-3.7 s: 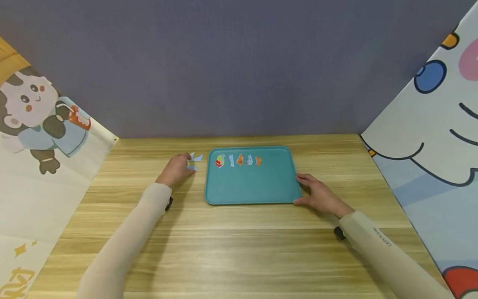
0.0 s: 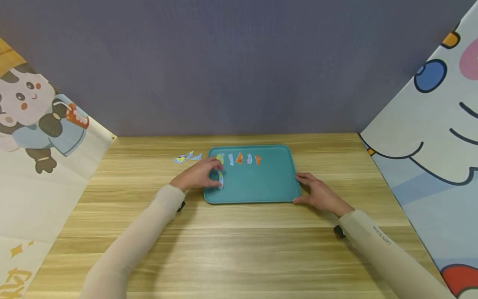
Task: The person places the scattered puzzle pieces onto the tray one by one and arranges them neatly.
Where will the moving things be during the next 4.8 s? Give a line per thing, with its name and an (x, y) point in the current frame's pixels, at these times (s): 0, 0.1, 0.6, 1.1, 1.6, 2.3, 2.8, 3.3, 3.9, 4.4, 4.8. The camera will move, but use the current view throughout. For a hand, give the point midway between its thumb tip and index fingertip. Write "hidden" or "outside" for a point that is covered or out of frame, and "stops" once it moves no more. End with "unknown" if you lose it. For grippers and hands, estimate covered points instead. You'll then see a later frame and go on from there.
large blue, yellow and purple puzzle piece: (184, 158) (184, 158) (184, 158) (184, 158) (186, 156) (184, 162) (183, 162) (183, 162) (193, 164) (208, 165) (215, 170)
left hand: (223, 179) (219, 176) (199, 164) (186, 157) (186, 157) (187, 162) (184, 162) (185, 162) (194, 165) (208, 166) (216, 170)

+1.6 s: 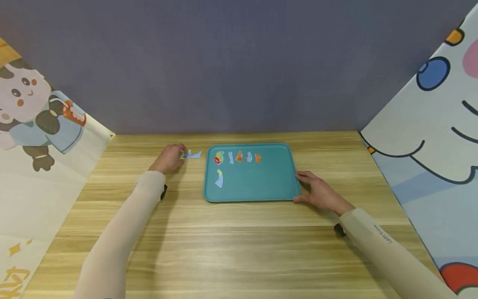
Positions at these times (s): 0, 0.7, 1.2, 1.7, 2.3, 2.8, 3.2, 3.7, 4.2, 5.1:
large blue, yellow and purple puzzle piece: (186, 154) (184, 160) (183, 161) (183, 161) (193, 163) (207, 164) (215, 168) (225, 174) (231, 178) (232, 179)
left hand: (185, 155) (187, 160) (184, 160) (185, 160) (194, 163) (208, 164) (216, 168) (225, 175) (232, 180) (230, 173)

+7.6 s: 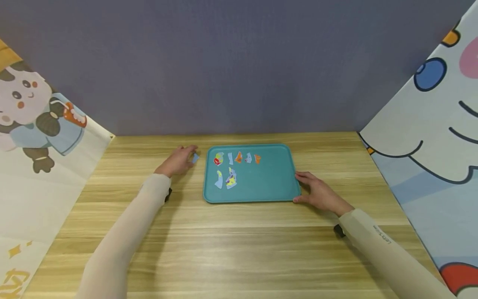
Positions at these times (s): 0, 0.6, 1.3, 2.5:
small light blue triangular puzzle piece: (195, 159) (195, 159) (203, 158) (230, 173)
left hand: (196, 155) (196, 156) (202, 159) (231, 174)

